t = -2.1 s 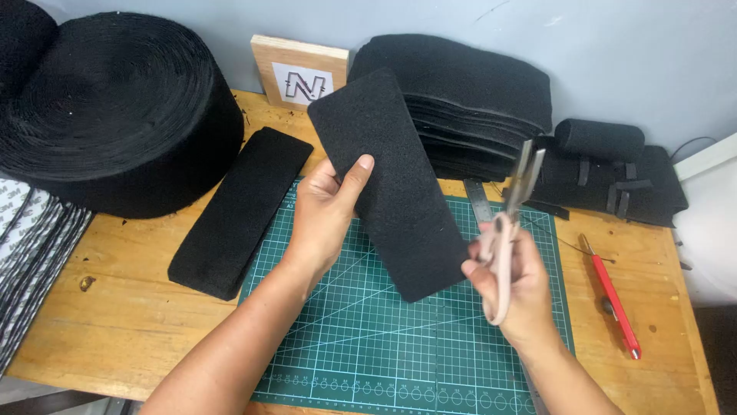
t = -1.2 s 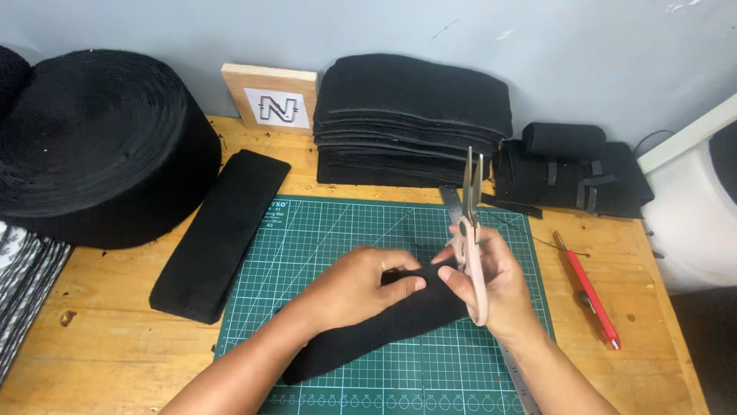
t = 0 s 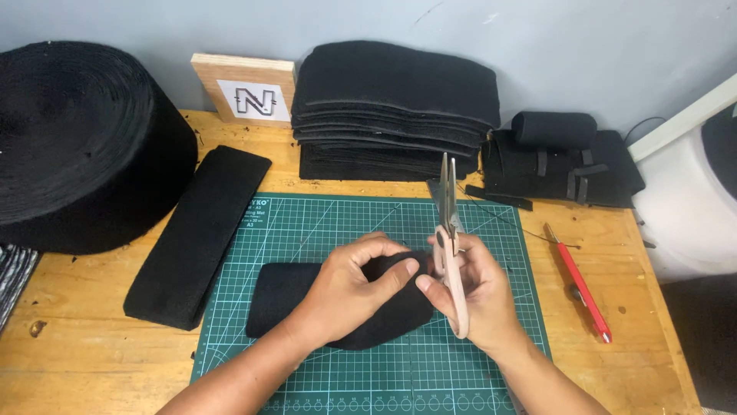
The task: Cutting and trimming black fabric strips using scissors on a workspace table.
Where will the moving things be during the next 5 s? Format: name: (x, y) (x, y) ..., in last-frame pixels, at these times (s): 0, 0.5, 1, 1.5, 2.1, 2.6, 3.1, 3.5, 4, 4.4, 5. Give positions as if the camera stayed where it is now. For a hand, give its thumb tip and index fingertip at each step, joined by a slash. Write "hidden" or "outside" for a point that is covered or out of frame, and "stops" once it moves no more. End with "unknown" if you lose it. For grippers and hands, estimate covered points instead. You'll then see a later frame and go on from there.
black fabric strip with rounded corners: (371, 323) (349, 317) (347, 318) (349, 323) (349, 324) (349, 324) (349, 324) (350, 323) (348, 325) (342, 329) (333, 334)
pink-handled scissors: (447, 242) (425, 257) (415, 268) (416, 269) (414, 268) (413, 267) (413, 266) (413, 265) (415, 267) (415, 272) (415, 277)
left hand: (414, 264)/(417, 266) (388, 240)/(382, 248) (388, 244)/(388, 249) (394, 248)/(390, 258) (393, 250)/(390, 260) (393, 250)/(388, 260) (393, 249)/(390, 259) (393, 249)/(386, 261) (394, 252)/(383, 264) (394, 257)/(384, 265) (393, 265)/(380, 272)
right hand: (419, 283)/(432, 242) (415, 304)/(412, 257) (406, 316)/(399, 266) (411, 318)/(403, 268) (408, 317)/(400, 273) (410, 318)/(400, 273) (408, 315)/(398, 272) (407, 313)/(398, 269) (407, 318)/(403, 275) (410, 321)/(404, 277) (413, 327)/(402, 279)

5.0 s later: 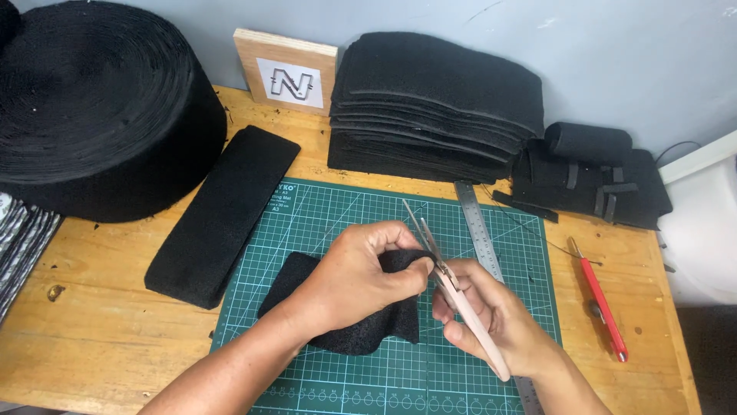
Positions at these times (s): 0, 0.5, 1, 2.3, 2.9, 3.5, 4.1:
black fabric strip with rounded corners: (363, 329) (358, 331) (360, 326) (355, 329) (351, 328) (366, 307) (386, 302)
pink-handled scissors: (448, 279) (445, 279) (466, 276) (448, 284) (447, 285) (491, 244) (502, 242)
left hand: (428, 265)/(416, 271) (426, 268)/(419, 275) (429, 264)/(425, 274) (426, 268)/(430, 273) (423, 271)/(428, 273) (428, 252)/(432, 253) (431, 245)/(435, 240)
right hand: (445, 330)/(433, 280) (440, 330)/(434, 283) (474, 330)/(442, 278) (452, 339)/(437, 288) (449, 336)/(438, 289) (463, 290)/(461, 248) (460, 282)/(482, 242)

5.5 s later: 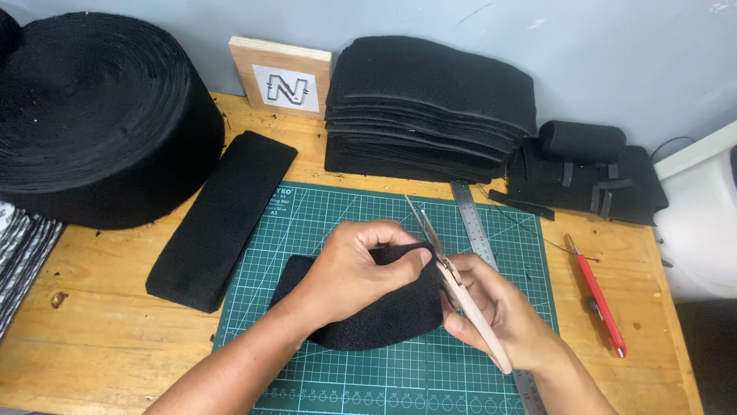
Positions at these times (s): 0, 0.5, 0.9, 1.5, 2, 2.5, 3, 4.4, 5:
black fabric strip with rounded corners: (378, 314) (376, 312) (375, 312) (374, 312) (371, 313) (367, 318) (362, 322) (354, 323) (367, 310)
left hand: (426, 254)/(421, 265) (424, 251)/(422, 262) (424, 250)/(418, 264) (422, 248)/(420, 261) (423, 254)/(417, 266) (422, 260)/(418, 268) (418, 266)/(419, 272) (416, 269)/(419, 273) (424, 262)/(429, 263)
right hand: (444, 323)/(433, 275) (448, 323)/(433, 280) (441, 322)/(431, 280) (439, 321)/(430, 280) (442, 322)/(432, 278) (442, 327)/(434, 281) (443, 333)/(436, 287) (440, 332)/(435, 287) (459, 320)/(444, 280)

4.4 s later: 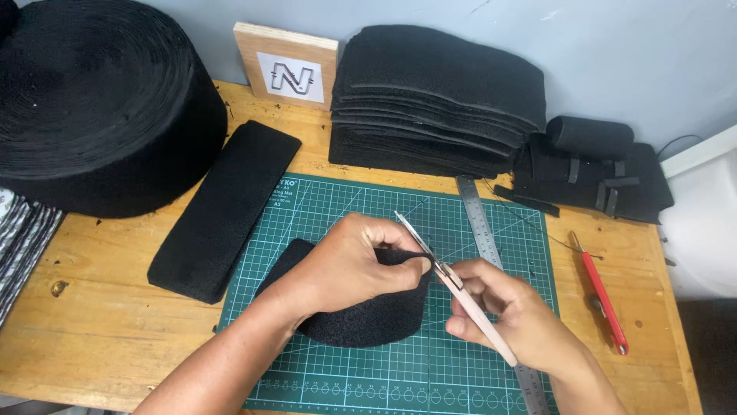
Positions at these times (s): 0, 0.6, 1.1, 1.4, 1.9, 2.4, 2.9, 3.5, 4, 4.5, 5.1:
black fabric strip with rounded corners: (362, 317) (374, 305) (394, 297) (394, 297) (415, 309) (426, 307) (425, 298) (431, 298) (425, 294) (422, 299) (431, 303)
pink-handled scissors: (449, 279) (466, 265) (504, 244) (517, 234) (546, 219) (544, 220) (543, 216) (539, 208) (534, 208) stops
left hand: (425, 265)/(427, 269) (433, 258)/(438, 258) (436, 251)/(449, 227) (432, 242)/(443, 224) (426, 238)/(433, 212) (424, 232)/(419, 224) (410, 218)/(409, 208) (401, 210)/(418, 202) (415, 222)/(420, 209) (416, 216)/(420, 202) (411, 210)/(408, 213)
right hand: (446, 328)/(442, 283) (467, 317)/(452, 276) (463, 288)/(475, 247) (476, 276)/(492, 233) (493, 258)/(518, 220) (489, 258)/(521, 218) (484, 249)/(516, 214) (485, 239)/(516, 211) (483, 238)/(514, 211) stops

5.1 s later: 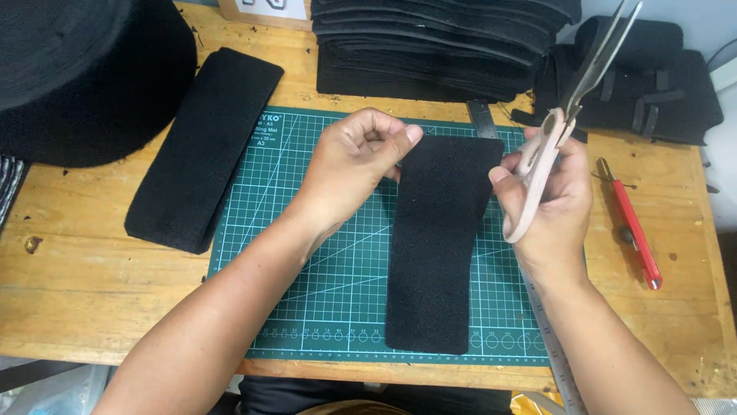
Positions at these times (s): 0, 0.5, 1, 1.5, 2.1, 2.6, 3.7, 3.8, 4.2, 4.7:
black fabric strip with rounded corners: (436, 242) (437, 239) (406, 244) (381, 246) (362, 221) (397, 232) (355, 234) stops
pink-handled scissors: (557, 127) (569, 125) (549, 132) (521, 148) (531, 143) (506, 162) (456, 190) (455, 191) stops
left hand: (410, 133)/(408, 140) (428, 147)/(430, 132) (434, 152)/(441, 135) (430, 142)/(436, 121) (419, 158)/(435, 152) (450, 185)/(458, 172) (430, 160)/(429, 163) (430, 161)/(429, 166) (430, 161)/(431, 169) (431, 165)/(430, 173)
right hand: (493, 169)/(530, 134) (498, 166)/(538, 132) (487, 175)/(523, 138) (470, 194)/(498, 155) (471, 188)/(497, 146) (458, 208)/(479, 164) (449, 241)/(437, 193) stops

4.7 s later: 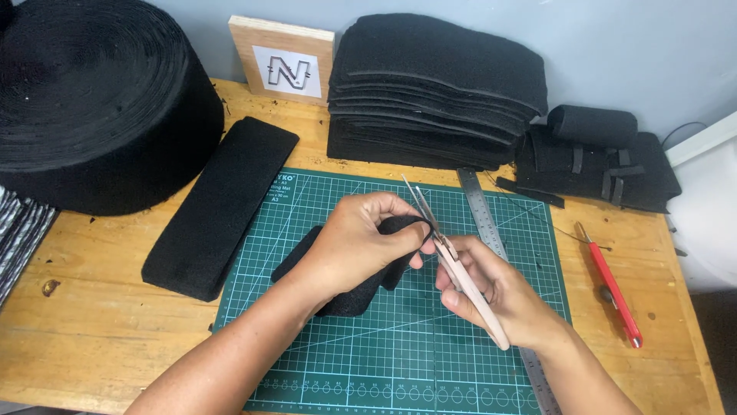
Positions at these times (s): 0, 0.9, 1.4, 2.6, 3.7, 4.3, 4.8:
black fabric strip with rounded corners: (360, 292) (359, 292) (358, 294) (371, 282) (383, 286) (365, 307) (341, 303)
pink-handled scissors: (447, 251) (447, 252) (447, 253) (477, 228) (498, 217) (459, 239) (453, 252)
left hand: (429, 227)/(428, 234) (429, 229)/(428, 236) (426, 234)/(428, 241) (426, 227)/(430, 222) (428, 216)/(432, 206) (434, 228)/(423, 232) (426, 235)/(422, 241)
right hand: (442, 298)/(432, 253) (443, 297)/(430, 255) (442, 300)/(432, 258) (455, 270)/(454, 234) (462, 260)/(476, 219) (441, 286)/(447, 245) (447, 301)/(439, 258)

